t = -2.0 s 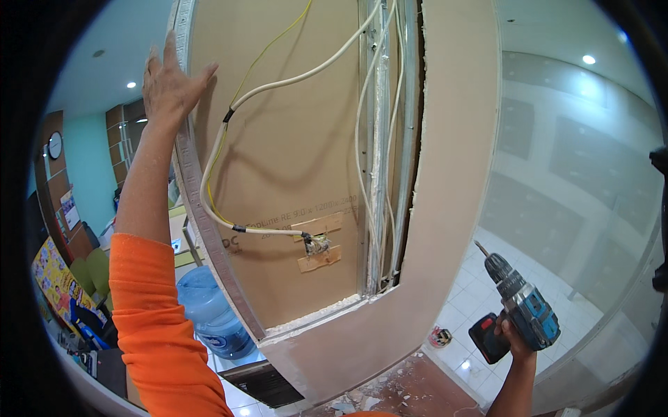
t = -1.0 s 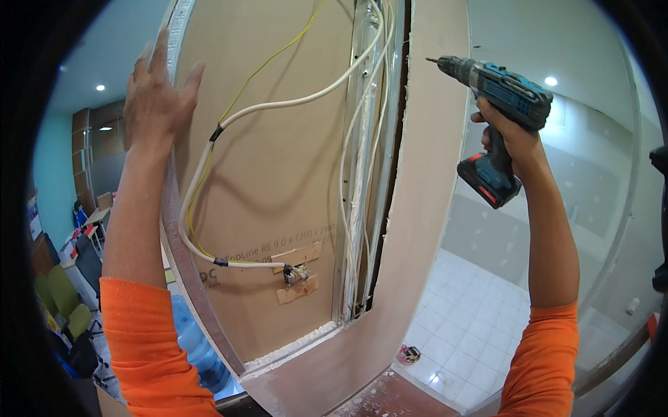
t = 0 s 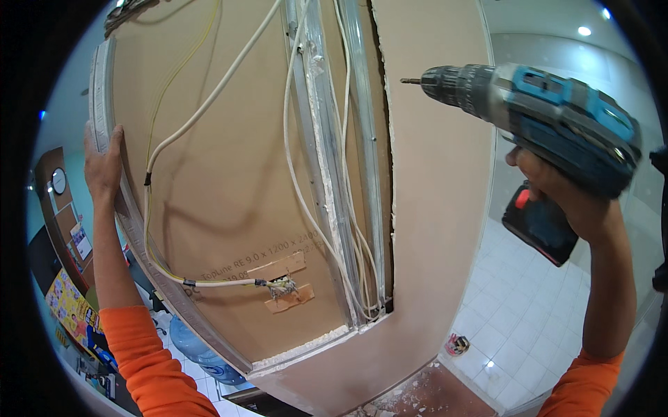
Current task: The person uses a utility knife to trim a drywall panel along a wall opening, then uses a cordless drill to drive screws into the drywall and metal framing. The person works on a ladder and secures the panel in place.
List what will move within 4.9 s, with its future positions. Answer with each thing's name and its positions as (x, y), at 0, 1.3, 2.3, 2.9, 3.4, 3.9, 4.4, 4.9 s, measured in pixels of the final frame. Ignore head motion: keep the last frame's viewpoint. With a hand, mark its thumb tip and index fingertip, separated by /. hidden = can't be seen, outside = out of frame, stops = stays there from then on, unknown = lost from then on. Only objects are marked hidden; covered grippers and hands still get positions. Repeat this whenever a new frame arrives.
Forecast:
blue and black cordless drill: (553, 127) hidden outside outside outside (385, 8) (345, 9) (350, 8)

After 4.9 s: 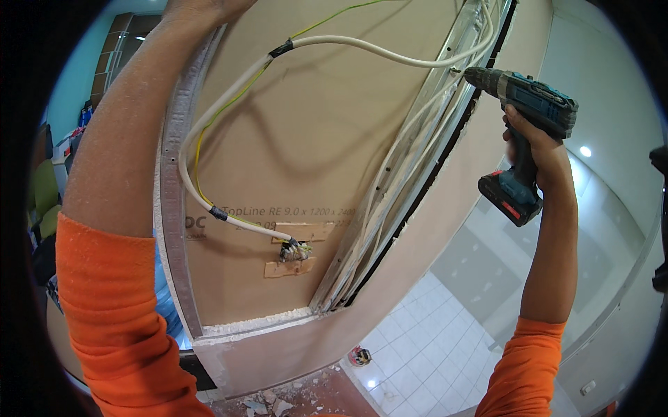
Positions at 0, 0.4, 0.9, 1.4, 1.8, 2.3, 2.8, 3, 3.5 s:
blue and black cordless drill: (532, 104) (534, 106) (536, 110) (535, 113) (537, 115) (538, 115) (540, 117) (551, 139) (493, 159)
right hand: (506, 108)/(507, 120) (509, 107)/(509, 120) (516, 111)/(511, 123) (515, 115)/(511, 124) (516, 115)/(512, 126) (518, 116)/(514, 129) (522, 119)/(517, 130) (528, 149)/(526, 153) (478, 180)/(487, 178)

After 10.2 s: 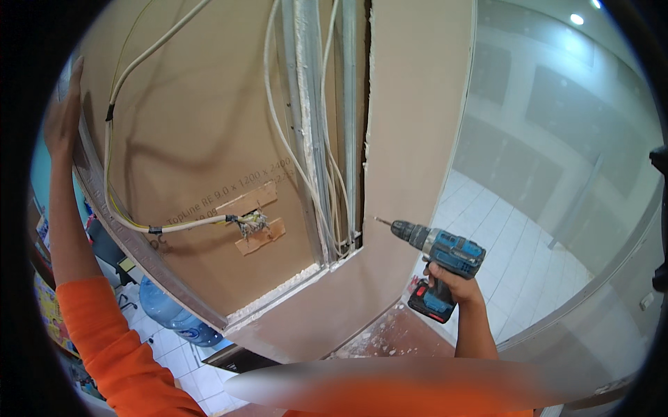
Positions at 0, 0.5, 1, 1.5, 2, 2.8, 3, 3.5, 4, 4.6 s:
blue and black cordless drill: (447, 251) (452, 298) (440, 319) (436, 313) (457, 318) (471, 321) (469, 321) (453, 321) (445, 330) (448, 340)
right hand: (429, 267)/(431, 259) (438, 317)/(439, 301) (433, 340)/(429, 322) (429, 335)/(426, 314) (446, 333)/(446, 323) (469, 319)/(458, 323) (466, 318)/(456, 323) (445, 321)/(438, 326) (433, 331)/(428, 336) (438, 339)/(431, 344)

